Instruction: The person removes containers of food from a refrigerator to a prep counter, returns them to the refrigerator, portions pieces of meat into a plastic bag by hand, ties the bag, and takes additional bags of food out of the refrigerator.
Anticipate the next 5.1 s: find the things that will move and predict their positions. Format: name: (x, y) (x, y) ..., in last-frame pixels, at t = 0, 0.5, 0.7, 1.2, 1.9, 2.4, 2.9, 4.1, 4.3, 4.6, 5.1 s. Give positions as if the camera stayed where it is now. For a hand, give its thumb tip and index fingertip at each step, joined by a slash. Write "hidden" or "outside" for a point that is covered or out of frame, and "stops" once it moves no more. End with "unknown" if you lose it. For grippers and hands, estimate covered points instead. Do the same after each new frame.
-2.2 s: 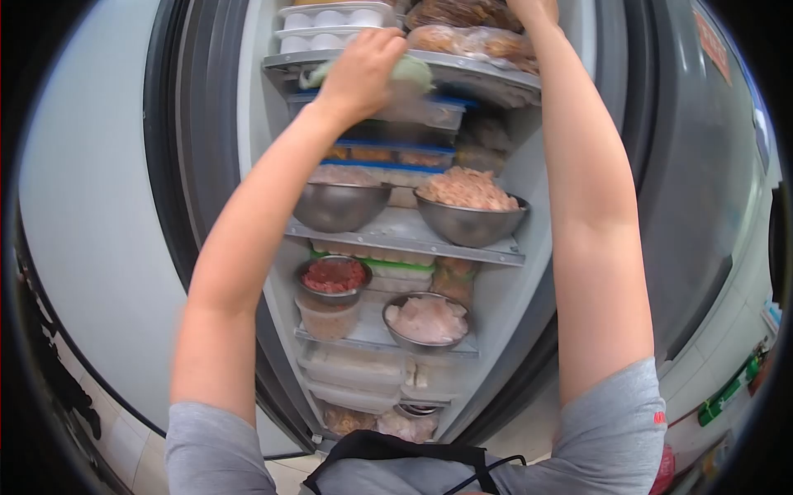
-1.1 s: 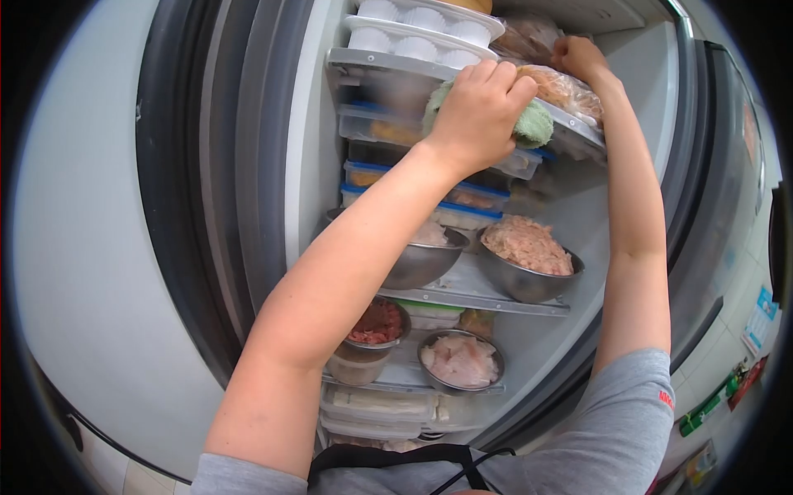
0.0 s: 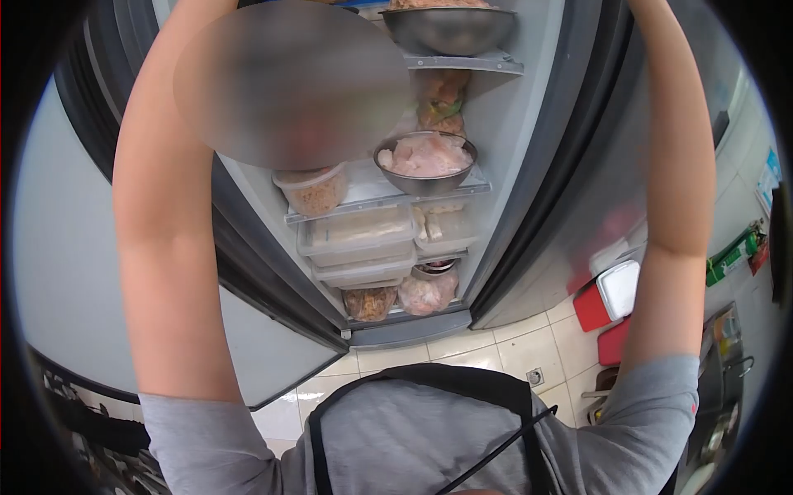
green cloth: outside (461, 129) (496, 290) (533, 316) (530, 330) (523, 317) (520, 323) (522, 333) (527, 333) (530, 331) (523, 317)
steel bowl of pale fish slices: (425, 161) (425, 161) (425, 161) (425, 161) (442, 173) (425, 216) (428, 165) (443, 156) stops

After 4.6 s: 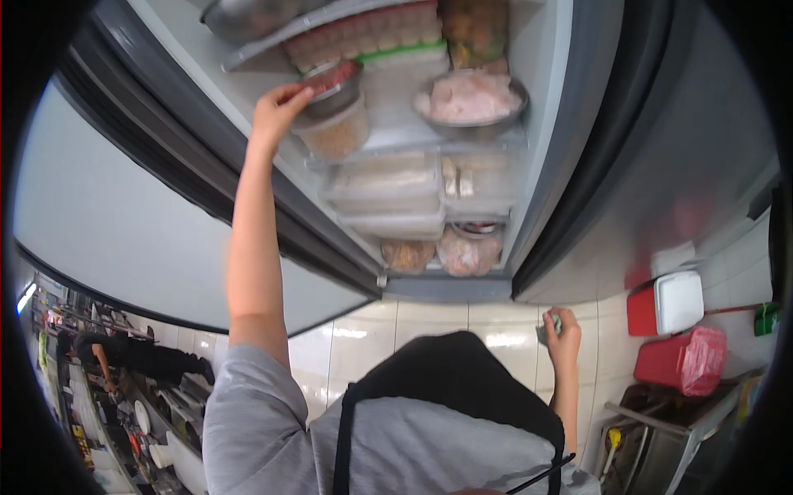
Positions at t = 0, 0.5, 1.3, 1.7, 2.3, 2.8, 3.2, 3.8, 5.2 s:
green cloth: (548, 329) (542, 311) (540, 329) (520, 306) (497, 265) (483, 278) (521, 304) (517, 293) (585, 316)
left hand: (311, 87)/(303, 86) (255, 51)/(256, 49) (192, 26)/(183, 22) (292, 108)/(302, 105) (315, 177)/(323, 173) (400, 111)/(398, 84) (396, 106)/(390, 75) (400, 71)/(394, 42) outside
right hand: (548, 313)/(553, 312) (539, 298)/(546, 294) (561, 296)/(558, 303) (528, 278)/(532, 275) (489, 240)/(499, 221) (471, 262)/(476, 247) (523, 279)/(528, 270) (516, 273)/(520, 264) (591, 289)/(596, 279)

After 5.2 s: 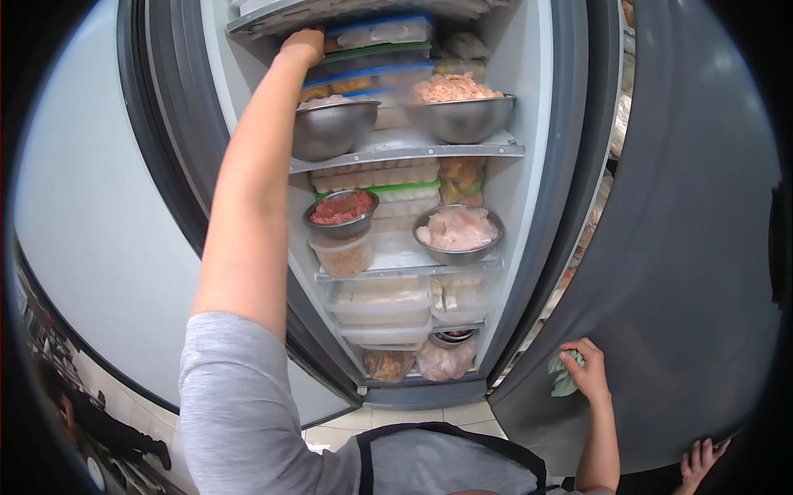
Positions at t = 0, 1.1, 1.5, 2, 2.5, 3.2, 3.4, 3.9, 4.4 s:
green cloth: (564, 372) (548, 364) (546, 365) (558, 371) (559, 374) (569, 322) (593, 157) (492, 70) (462, 95)
large steel bowl of pale meat pieces: (332, 126) (308, 135) (312, 130) (324, 128) stops
clear container with blue lid: (369, 33) (369, 33) (369, 33) (369, 33) (380, 31) (359, 29) (350, 34) (334, 54) (345, 31)
left hand: (323, 54)/(318, 33) (271, 135)/(259, 138) (287, 118)/(271, 123) (314, 90)/(274, 77) (349, 46)/(347, 18) (344, 44)/(340, 12) (334, 45)/(334, 12) (322, 64)/(323, 25) (315, 34)/(322, 16)
right hand: (564, 353)/(566, 345) (545, 346)/(545, 340) (543, 347)/(544, 340) (555, 354)/(557, 346) (557, 357)/(560, 350) (572, 295)/(568, 288) (586, 117)/(580, 104) (451, 26)/(444, 17) (469, 9)/(452, 36)

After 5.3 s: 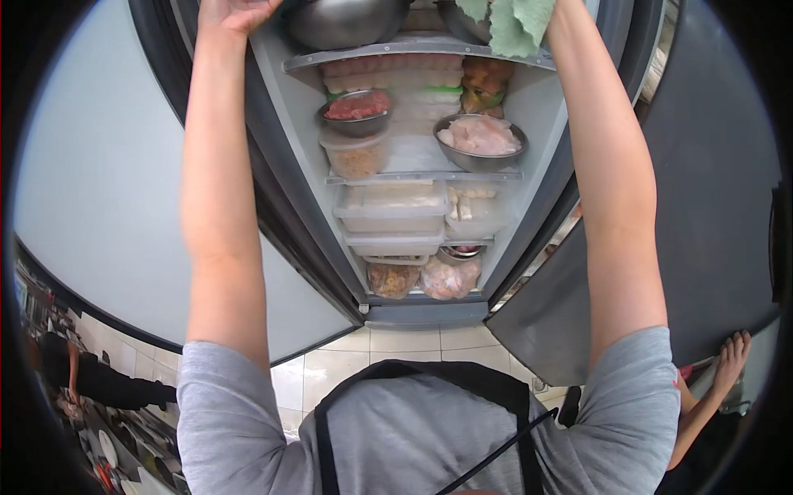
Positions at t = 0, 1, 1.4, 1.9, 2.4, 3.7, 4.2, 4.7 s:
green cloth: (514, 22) (569, 224) (432, 387) outside outside outside outside outside
clear container with blue lid: hidden (378, 319) outside outside outside outside hidden outside
left hand: outside outside/(298, 470) outside outside outside outside unknown
right hand: outside (592, 137)/(563, 122) (386, 380)/(362, 383) outside outside outside outside outside

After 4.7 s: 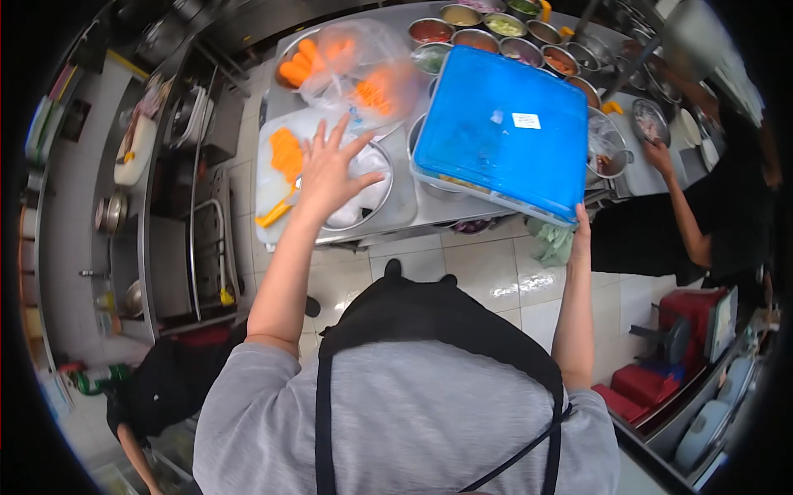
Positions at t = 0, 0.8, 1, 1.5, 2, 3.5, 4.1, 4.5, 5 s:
green cloth: (551, 243) (491, 312) (496, 362) outside outside hidden hidden hidden hidden
clear container with blue lid: (504, 134) (521, 143) (521, 143) (521, 143) (521, 143) hidden hidden hidden hidden
left hand: (377, 170)/(371, 138) (348, 132)/(353, 106) (433, 217)/(457, 200) (375, 492)/outside outside unknown
right hand: (580, 203)/(571, 188) (527, 287)/(516, 288) (524, 373)/(521, 355) outside outside unknown

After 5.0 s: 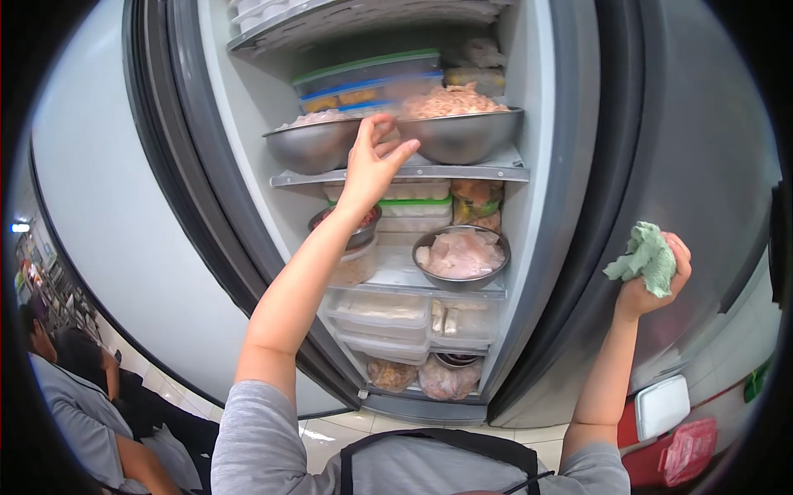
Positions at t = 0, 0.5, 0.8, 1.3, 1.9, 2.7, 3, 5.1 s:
clear container with green lid: (367, 73) (367, 73) (367, 73) (386, 62) (382, 66) (375, 57) (379, 68) hidden
left hand: (412, 138)/(392, 119) (288, 71)/(297, 55) (350, 54)/(362, 41) (358, 82)/(379, 47) (363, 82)/(377, 50) (364, 77)/(372, 39) (372, 80)/(388, 41) (341, 206)/(352, 191)
right hand: (652, 248)/(669, 240) (654, 249)/(669, 237) (655, 248)/(669, 238) (649, 249)/(663, 239) (637, 260)/(663, 244) (630, 274)/(671, 246) (645, 268)/(663, 248) (657, 246)/(667, 235)

